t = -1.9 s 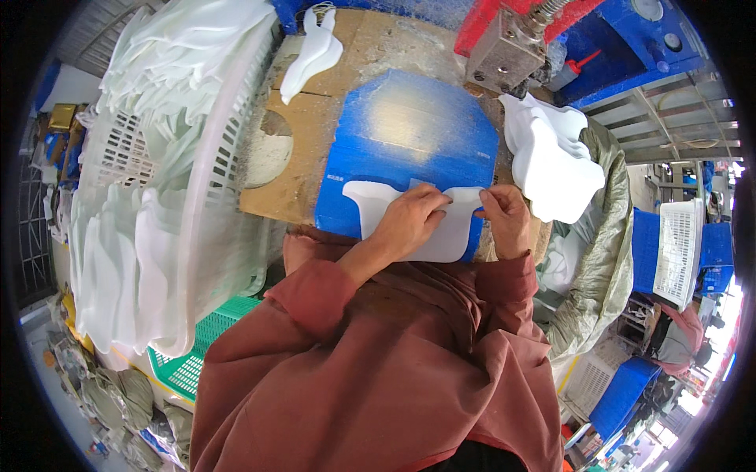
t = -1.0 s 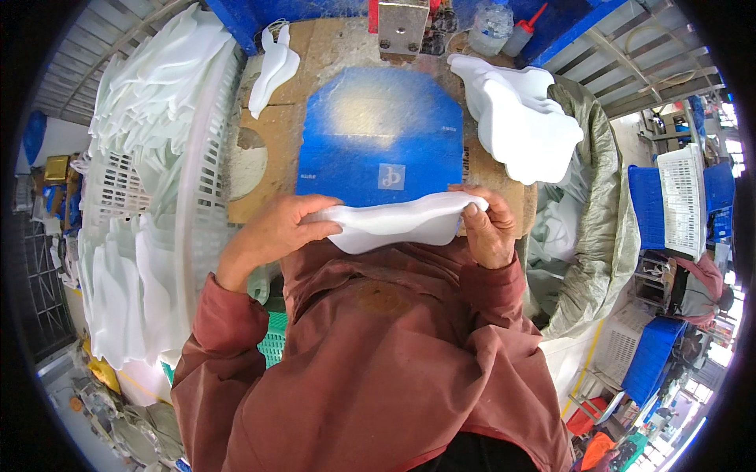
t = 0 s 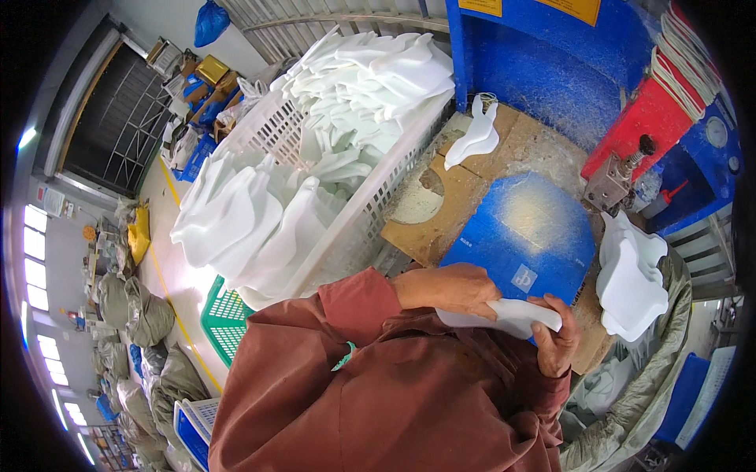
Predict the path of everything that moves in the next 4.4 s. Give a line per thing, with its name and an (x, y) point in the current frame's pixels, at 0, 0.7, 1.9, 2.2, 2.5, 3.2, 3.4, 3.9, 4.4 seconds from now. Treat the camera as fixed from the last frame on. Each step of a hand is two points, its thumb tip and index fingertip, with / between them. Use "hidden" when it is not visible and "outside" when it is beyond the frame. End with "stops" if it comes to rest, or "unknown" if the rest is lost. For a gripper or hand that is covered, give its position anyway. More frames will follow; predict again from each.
white foam shoe panel with padded edge: (506, 317) (487, 275) (485, 280) (483, 279) (481, 286) (492, 286) (474, 271) (324, 101) hidden
left hand: (487, 320)/(487, 307) (464, 269)/(471, 247) (469, 294)/(479, 270) (468, 297)/(476, 268) (474, 297)/(479, 261) (452, 263)/(446, 222) (447, 262)/(455, 235) (283, 105)/(270, 95) (304, 134)/(302, 119)
right hand: (534, 322)/(541, 306) (479, 339)/(496, 322) (480, 307)/(484, 300) (481, 308)/(484, 299) (476, 315)/(486, 300) (516, 310)/(518, 301) (511, 292)/(511, 272) (530, 297)/(527, 280) (596, 316)/(603, 300)

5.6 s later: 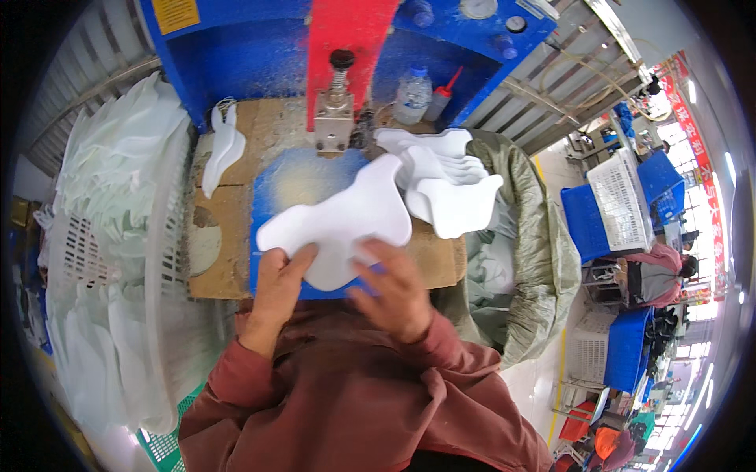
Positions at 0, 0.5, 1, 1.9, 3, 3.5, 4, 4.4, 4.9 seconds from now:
white foam shoe panel: (340, 227) (286, 253) (270, 229) (336, 193) (357, 200) (386, 211) (377, 229) (308, 277) (308, 277)
left hand: (310, 251)/(307, 237) (239, 263)/(238, 243) (218, 233)/(216, 209) (282, 191)/(286, 180) (300, 197)/(300, 171) (335, 206)/(337, 183) (329, 227)/(335, 211) (217, 186)/(200, 178) (203, 174)/(194, 167)
right hand: (363, 283)/(356, 260) (340, 218)/(330, 207) (331, 193)/(321, 179) (402, 166)/(394, 156) (425, 184)/(420, 172) (453, 203)/(451, 191) (453, 220)/(444, 209) (401, 253)/(400, 245) (397, 255)/(394, 244)

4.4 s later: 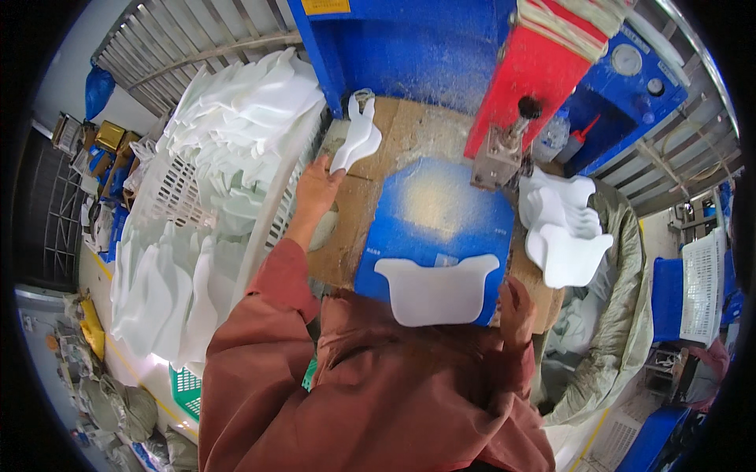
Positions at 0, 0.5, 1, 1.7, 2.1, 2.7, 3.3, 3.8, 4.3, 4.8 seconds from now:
white foam shoe panel: (437, 291) (437, 291) (437, 291) (437, 291) (437, 291) (421, 286) (431, 291) (443, 296) stops
narrow curved white foam strip: (359, 137) (347, 131) (418, 286) (435, 295) (435, 275) (433, 272) (435, 272) (439, 283) (441, 278) (439, 277)
left hand: (343, 173)/(326, 161) (331, 159)/(322, 149) (378, 299)/(383, 276) (378, 289)/(381, 273) (378, 271)/(379, 258) (378, 268)/(376, 260) (387, 260)/(386, 248) (400, 265)/(400, 256) stops
right hand: (505, 289)/(506, 280) (501, 290)/(502, 279) (435, 318)/(426, 282) (432, 321)/(420, 294) (426, 300)/(419, 276) (421, 293)/(419, 270) (421, 290)/(415, 270) (466, 291)/(466, 274) (477, 267)/(478, 259) (471, 264)/(471, 258)

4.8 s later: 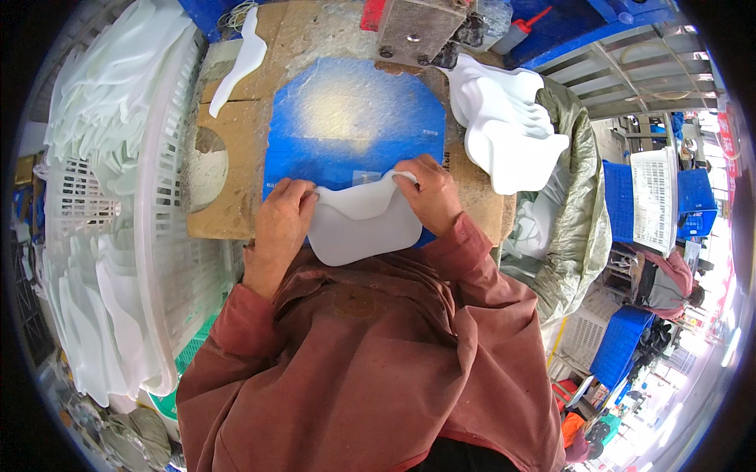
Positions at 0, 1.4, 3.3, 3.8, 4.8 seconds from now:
white foam shoe panel: (364, 227) (367, 217) (393, 217) (352, 222) (330, 223)
narrow curved white foam strip: (361, 201) (359, 197) (379, 208) (354, 208) (323, 202)
left hand: (313, 196)/(310, 187) (379, 218)/(386, 191) (377, 222)/(373, 194) (320, 240)/(322, 216) (303, 224)/(309, 195)
right hand: (400, 177)/(398, 170) (428, 173)/(429, 170) (434, 192)/(428, 175) (388, 215)/(382, 178) (375, 214)/(374, 180)

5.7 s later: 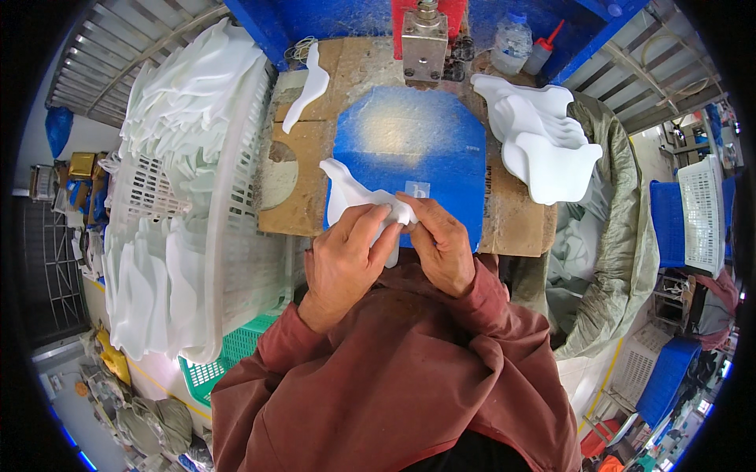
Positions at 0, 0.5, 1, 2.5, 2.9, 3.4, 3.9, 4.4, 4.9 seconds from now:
white foam shoe panel: (369, 212) (372, 208) (372, 205) (373, 204) (379, 217) (390, 294) (414, 282) (175, 149) hidden
narrow curved white foam strip: (364, 198) (366, 193) (367, 193) (369, 195) (379, 202) (403, 277) (415, 269) (174, 146) hidden
left hand: (394, 226)/(384, 210) (386, 217)/(379, 207) (393, 220)/(384, 208) (388, 223)/(388, 212) (392, 233)/(395, 220) (387, 289)/(382, 270) (387, 283)/(383, 265) (135, 181)/(134, 158) (156, 195)/(161, 170)
right hand: (413, 226)/(399, 196) (414, 218)/(397, 196) (414, 222)/(398, 196) (398, 228)/(398, 205) (416, 219)/(414, 202) (417, 287)/(411, 264) (469, 267)/(471, 254) (450, 245)/(445, 221) (482, 239)/(478, 220)

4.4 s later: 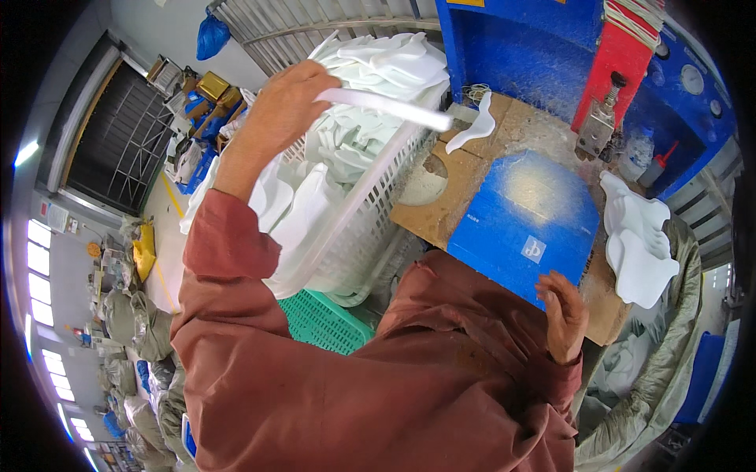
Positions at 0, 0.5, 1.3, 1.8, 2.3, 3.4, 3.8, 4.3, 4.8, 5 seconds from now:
white foam shoe panel: (645, 271) (645, 271) (633, 263) (556, 248) (510, 236) (537, 194) (566, 197) (554, 193) (578, 218) (583, 228)
left hand: (326, 106)/(339, 88) (296, 142)/(312, 125) (483, 198)/(503, 172) (538, 262)/(538, 241) (468, 226)/(477, 204) (495, 170)/(500, 159) (527, 169)/(530, 164) (511, 167)/(516, 154) (541, 186)/(545, 169) (548, 196)/(553, 179)
right hand: (549, 296)/(553, 274) (571, 305)/(573, 288) (641, 294)/(650, 280) (536, 308)/(542, 286) (560, 234)/(557, 224) (590, 199)/(585, 185) (616, 201)/(611, 190) (608, 198)/(601, 188) (629, 231)/(624, 220) (632, 243)/(629, 234)

